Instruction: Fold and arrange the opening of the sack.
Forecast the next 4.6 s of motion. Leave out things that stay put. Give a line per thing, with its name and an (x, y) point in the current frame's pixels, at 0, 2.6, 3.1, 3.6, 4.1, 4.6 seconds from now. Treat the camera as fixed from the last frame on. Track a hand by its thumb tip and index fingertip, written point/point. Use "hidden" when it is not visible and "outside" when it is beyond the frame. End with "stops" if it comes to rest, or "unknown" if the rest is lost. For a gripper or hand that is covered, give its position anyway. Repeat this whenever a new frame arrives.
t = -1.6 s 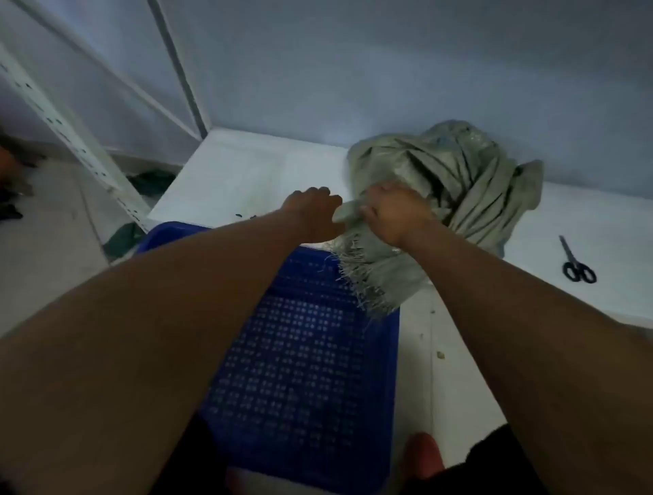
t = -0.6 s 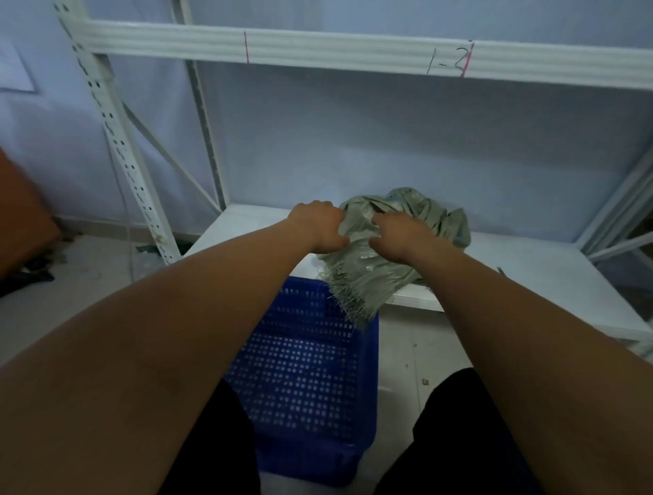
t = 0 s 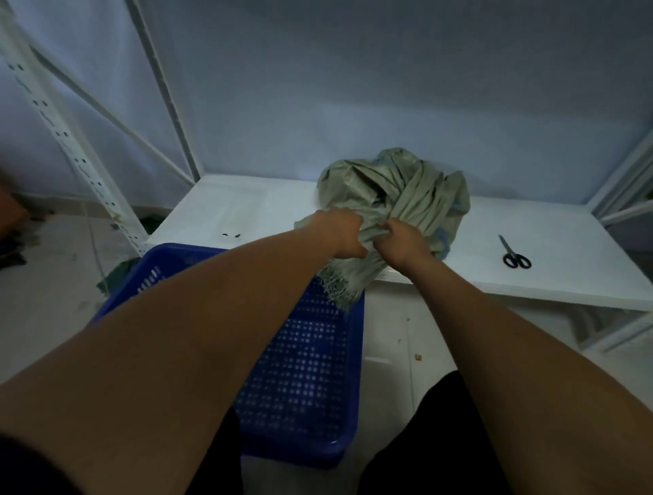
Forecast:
green woven sack: (393, 209) (341, 225) (333, 211) (328, 191) (350, 202) (343, 189)
left hand: (369, 253)/(358, 226) (285, 215)/(294, 201) unknown
right hand: (381, 238)/(378, 237) (358, 202)/(354, 189) (361, 189)/(363, 204) (348, 173)/(349, 191) (383, 166)/(378, 174) (399, 168)/(395, 149)

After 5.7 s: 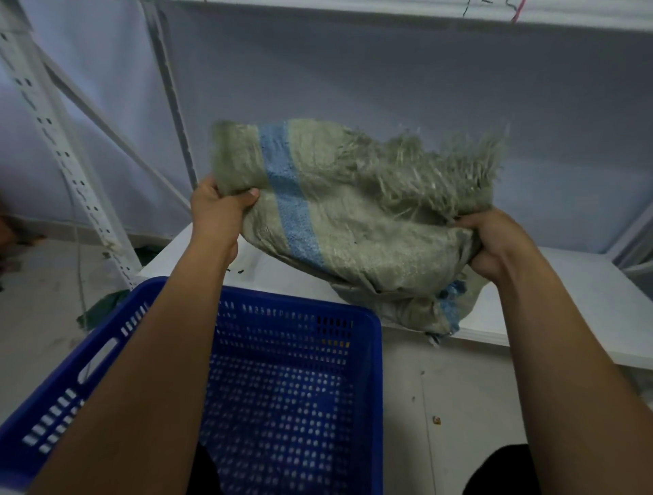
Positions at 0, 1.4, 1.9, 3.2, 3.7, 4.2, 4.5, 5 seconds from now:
green woven sack: (367, 225) (368, 263) (371, 260) (361, 248) (367, 251) (379, 244) (364, 255) (364, 266)
left hand: (259, 196)/(242, 174) (278, 234)/(283, 245) (320, 194)/(319, 207) (283, 190)/(319, 186) (335, 195)/(326, 192) (384, 253)/(372, 224) (359, 296)/(345, 256) (374, 312)/(372, 280)
right hand: (447, 231)/(439, 210) (408, 252)/(429, 249) (375, 224)/(387, 215) (317, 258)/(315, 223) (341, 230)/(346, 216) (354, 211)/(352, 199) (345, 207)/(334, 201) (350, 200)/(349, 180)

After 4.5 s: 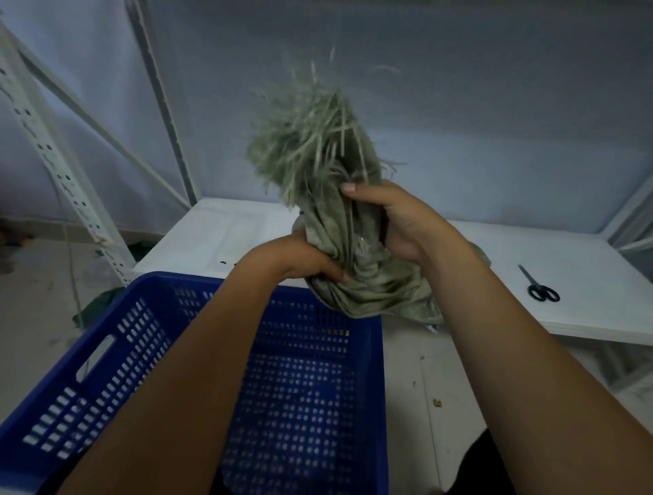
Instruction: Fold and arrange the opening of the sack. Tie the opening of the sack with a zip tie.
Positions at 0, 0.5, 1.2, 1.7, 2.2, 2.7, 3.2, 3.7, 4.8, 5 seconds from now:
green woven sack: (362, 240) (363, 251) (357, 230) (364, 234) (366, 248) (374, 261) (380, 264) (384, 267) (380, 254) (380, 254)
left hand: (359, 282)/(343, 243) (375, 297)/(371, 266) (331, 183)/(331, 186) (340, 189)/(328, 182) (314, 194)/(303, 190) (338, 207)/(332, 200) (309, 193)/(300, 190) (294, 185)/(294, 186) (255, 271)/(252, 269) (258, 271)/(253, 271)
right hand: (342, 191)/(331, 185) (346, 184)/(345, 163) (308, 257)/(317, 219) (333, 250)/(335, 246) (311, 275)/(315, 226) (302, 257)/(323, 214) (316, 272)/(313, 262) (300, 259)/(308, 251) (306, 242)/(317, 244) (305, 249)/(315, 251)

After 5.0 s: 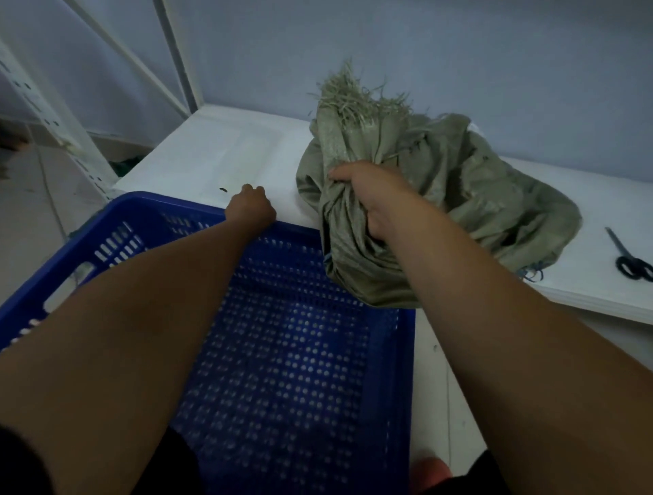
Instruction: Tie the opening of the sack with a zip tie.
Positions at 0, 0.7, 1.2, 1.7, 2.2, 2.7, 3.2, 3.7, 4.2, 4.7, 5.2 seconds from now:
green woven sack: (434, 194) (433, 194) (432, 194) (431, 195) (428, 196) (433, 196) (448, 195) (463, 207) (452, 202) stops
white zip tie: hidden hidden hidden hidden hidden hidden (295, 146) (322, 134) (314, 108) (317, 115) (335, 140)
left hand: (265, 202)/(259, 202) (261, 210)/(261, 200) (279, 220)/(275, 212) (269, 217)/(263, 219) (274, 208)/(264, 212) (273, 181)/(273, 192) (284, 167)/(279, 192) (298, 147)/(321, 155) (287, 142)/(307, 154) (295, 124)/(317, 116) (309, 114)/(329, 145)
right hand: (326, 176)/(340, 182) (324, 174)/(340, 180) (322, 178)/(336, 183) (321, 180)/(334, 184) (319, 180)/(334, 183) (322, 180)/(344, 178) (351, 161)/(370, 163) (363, 162)/(379, 160) (374, 139)/(381, 141) (364, 138)/(375, 135) (359, 143)/(376, 138)

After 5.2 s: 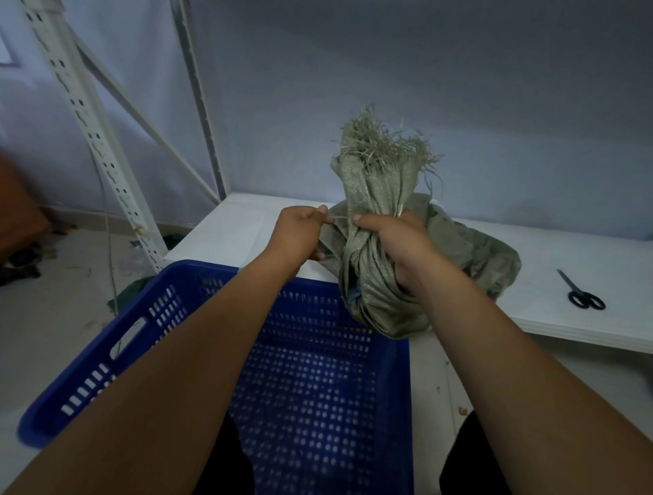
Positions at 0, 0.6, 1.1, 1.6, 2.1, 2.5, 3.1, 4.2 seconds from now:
green woven sack: (413, 250) (410, 252) (408, 256) (408, 254) (402, 256) stops
white zip tie: (339, 217) hidden hidden hidden (390, 209) (373, 210) (356, 227) (321, 216)
left hand: (322, 204)/(335, 220) (346, 190)/(337, 222) (366, 210)/(352, 236) (344, 210)/(338, 225) (339, 207)/(336, 222) (331, 208)/(330, 223) (312, 224)/(314, 232) (318, 223)/(322, 230)
right hand: (353, 219)/(363, 215) (348, 230)/(351, 223) (333, 250)/(343, 224) (355, 204)/(336, 215) (387, 209)/(382, 206) (396, 193)/(387, 192) (374, 232)/(367, 217) (325, 218)/(314, 232)

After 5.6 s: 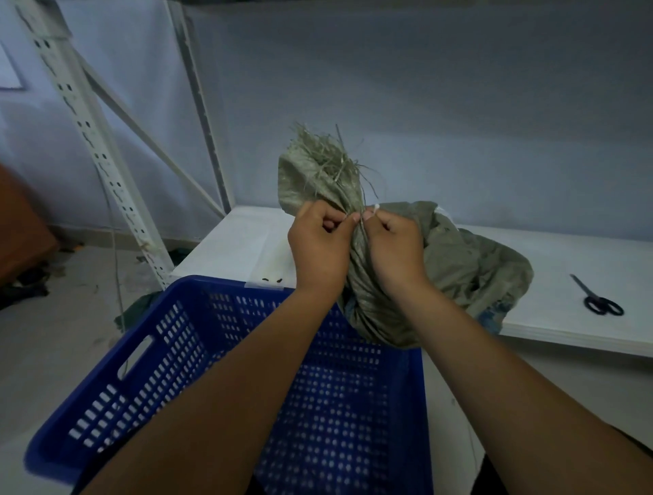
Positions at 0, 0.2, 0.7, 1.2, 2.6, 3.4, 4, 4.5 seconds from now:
white zip tie: (367, 210) (365, 211) (381, 210) (371, 207) (367, 204) (363, 210) (359, 212) (364, 214)
left hand: (356, 215)/(346, 227) (355, 218)/(349, 231) (373, 221)/(370, 226) (361, 206)/(367, 210) (356, 210)/(361, 199) (357, 216)/(364, 210) (353, 214)/(360, 204) (362, 219)/(366, 218)
right hand: (367, 211)/(370, 238) (367, 208)/(359, 237) (378, 217)/(362, 225) (368, 210)/(366, 238) (367, 210)/(350, 207) (365, 219)/(348, 225) (366, 215)/(351, 216) (371, 209)/(367, 221)

